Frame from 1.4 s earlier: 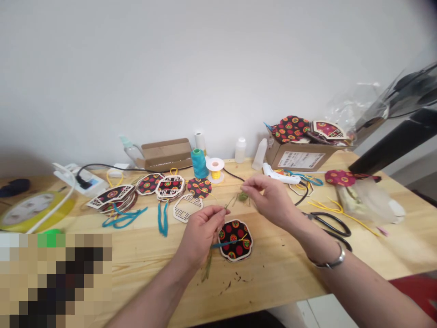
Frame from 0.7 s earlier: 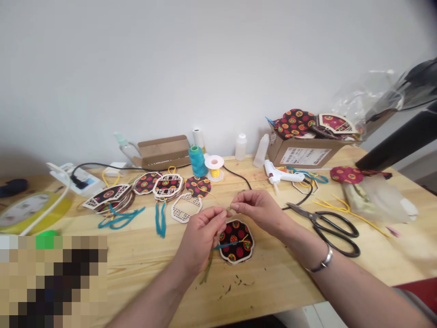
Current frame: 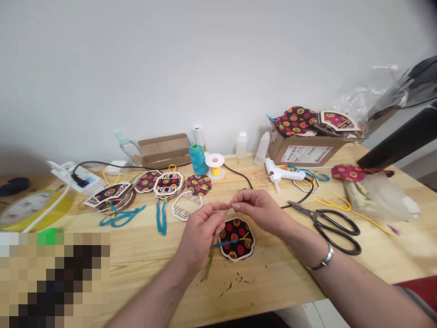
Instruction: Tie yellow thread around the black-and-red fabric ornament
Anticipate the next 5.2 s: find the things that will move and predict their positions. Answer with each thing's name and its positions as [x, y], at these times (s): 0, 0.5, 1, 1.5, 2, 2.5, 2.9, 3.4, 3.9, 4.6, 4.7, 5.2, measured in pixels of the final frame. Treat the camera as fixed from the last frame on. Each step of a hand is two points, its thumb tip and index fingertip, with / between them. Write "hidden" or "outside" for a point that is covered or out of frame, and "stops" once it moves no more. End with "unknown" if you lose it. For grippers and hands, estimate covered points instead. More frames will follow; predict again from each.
left hand: [227, 210]/[230, 207] [232, 211]/[234, 218] [233, 211]/[233, 215] [229, 210]/[228, 212] [228, 209]/[228, 211] [228, 211]/[229, 213] [227, 212]/[230, 215] [228, 212]/[230, 216] [226, 210]/[229, 213] stops
right hand: [232, 207]/[230, 209] [232, 205]/[232, 208] [232, 205]/[231, 207] [239, 193]/[237, 196] [234, 208]/[230, 209] [233, 209]/[230, 210] [235, 208]/[231, 211] stops

